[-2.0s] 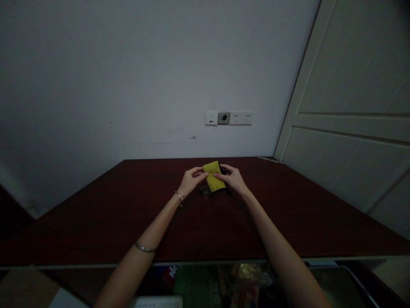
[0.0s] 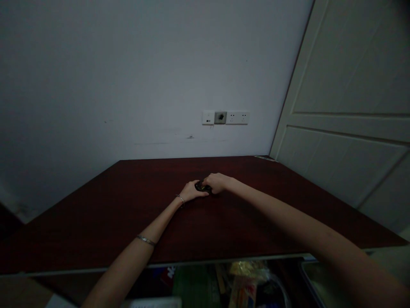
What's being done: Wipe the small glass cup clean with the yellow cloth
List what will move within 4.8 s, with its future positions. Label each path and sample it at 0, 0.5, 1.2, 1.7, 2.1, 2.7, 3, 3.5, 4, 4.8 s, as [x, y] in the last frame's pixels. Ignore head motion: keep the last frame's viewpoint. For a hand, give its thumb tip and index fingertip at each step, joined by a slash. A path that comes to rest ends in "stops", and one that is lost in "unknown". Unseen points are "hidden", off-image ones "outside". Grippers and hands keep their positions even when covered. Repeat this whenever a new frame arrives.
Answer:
yellow cloth with dark backing: [206, 187] [207, 187] [215, 173] [212, 169] [201, 170] [203, 181] [205, 183] [202, 183] [199, 183] [202, 171]
left hand: [208, 194]/[204, 186] [208, 194]/[203, 186] [208, 195]/[203, 182] [195, 169]/[195, 166] [200, 164]/[199, 162] [200, 179]/[206, 182] [205, 182]/[210, 181] [205, 186]/[204, 178] [203, 186]/[198, 182] [206, 166]/[201, 164]
right hand: [211, 191]/[203, 189] [206, 188]/[208, 189] [218, 172]/[214, 172] [215, 167]/[213, 163] [209, 174]/[208, 167] [203, 199]/[203, 178] [202, 198]/[203, 182] [202, 198]/[205, 182] [202, 198]/[205, 183] [202, 199]/[204, 179]

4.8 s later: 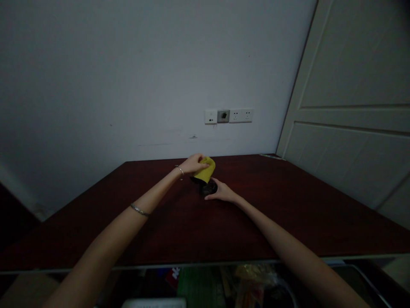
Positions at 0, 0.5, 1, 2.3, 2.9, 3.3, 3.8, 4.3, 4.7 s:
yellow cloth with dark backing: [205, 171] [212, 164] [224, 168] [208, 180] [209, 173] [211, 184] [208, 180] [211, 182] [212, 185]
left hand: [209, 166]/[205, 163] [210, 158]/[209, 157] [205, 185]/[201, 170] [212, 195]/[205, 181] stops
right hand: [207, 199]/[208, 179] [213, 167]/[212, 160] [225, 163]/[221, 163] [207, 180]/[207, 176] [212, 173]/[207, 168] [215, 187]/[207, 185] [218, 188]/[205, 186] [220, 192]/[208, 187] [212, 193]/[210, 187]

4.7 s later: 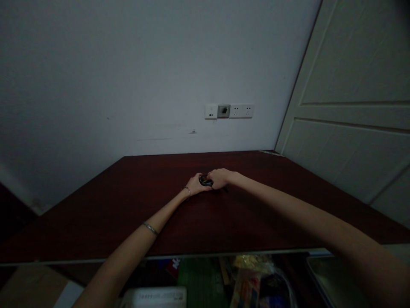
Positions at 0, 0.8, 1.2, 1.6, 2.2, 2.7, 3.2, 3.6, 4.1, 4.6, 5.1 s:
yellow cloth with dark backing: [211, 181] [212, 175] [218, 165] [209, 166] [207, 169] [207, 176] [207, 173] [208, 179] [206, 178] [206, 175] [203, 179]
left hand: [211, 189]/[204, 175] [212, 189]/[204, 176] [213, 191]/[201, 169] [203, 168]/[201, 162] [202, 168]/[209, 165] [201, 178]/[210, 180] [202, 182]/[207, 183] [207, 181]/[207, 182] [200, 181]/[205, 184] [201, 185]/[210, 181] [200, 179]/[210, 176]
right hand: [211, 188]/[209, 183] [217, 172]/[213, 173] [224, 169]/[217, 160] [214, 173]/[215, 161] [210, 189]/[210, 167] [207, 192]/[210, 171] [206, 192]/[210, 173] stops

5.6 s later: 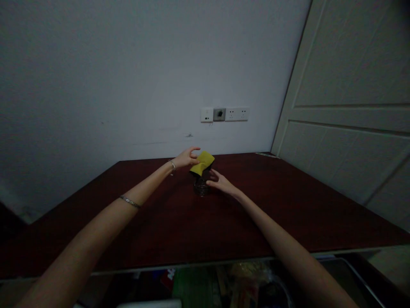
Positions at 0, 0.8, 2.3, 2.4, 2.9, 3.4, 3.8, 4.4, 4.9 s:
yellow cloth with dark backing: [202, 163] [218, 170] [207, 176] [208, 170] [205, 182] [202, 182] [205, 182] [206, 185] [212, 171]
left hand: [200, 163]/[201, 150] [202, 192]/[198, 174] [207, 194]/[201, 178] stops
right hand: [206, 182]/[207, 170] [218, 163]/[217, 164] [205, 179]/[205, 172] [207, 171]/[205, 166] [207, 185]/[204, 183] [204, 187]/[203, 187] [214, 190]/[202, 186] [206, 188]/[205, 186] [216, 174]/[210, 171]

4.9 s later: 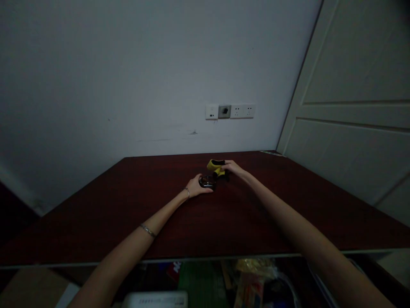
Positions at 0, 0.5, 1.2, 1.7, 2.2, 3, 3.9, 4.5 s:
yellow cloth with dark backing: [217, 169] [209, 175] [215, 178] [215, 180] [212, 182] [220, 173] [207, 166] [208, 176]
left hand: [212, 191]/[204, 174] [212, 191]/[204, 174] [213, 190]/[202, 173] [213, 191]/[202, 173] [212, 191]/[201, 173] [207, 185]/[201, 168] [204, 166]/[207, 162] [204, 178]/[213, 175]
right hand: [221, 171]/[215, 169] [218, 176]/[205, 174] [221, 180]/[212, 174] [220, 186]/[214, 180] [218, 189]/[212, 184] [227, 177]/[225, 171] [209, 187]/[214, 169] [208, 189]/[210, 173]

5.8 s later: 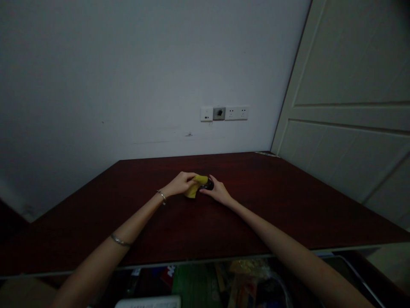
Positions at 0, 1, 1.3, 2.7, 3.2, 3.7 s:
yellow cloth with dark backing: [196, 185] [215, 168] [207, 179] [206, 175] [208, 175] hidden
left hand: [197, 181]/[202, 179] [199, 174]/[199, 160] [205, 193]/[198, 170] [207, 193]/[202, 174] [207, 192]/[199, 176] [207, 192]/[204, 181]
right hand: [201, 191]/[208, 174] [214, 165]/[215, 161] [211, 181]/[203, 175] [207, 179]/[197, 177] [208, 178]/[200, 179] unknown

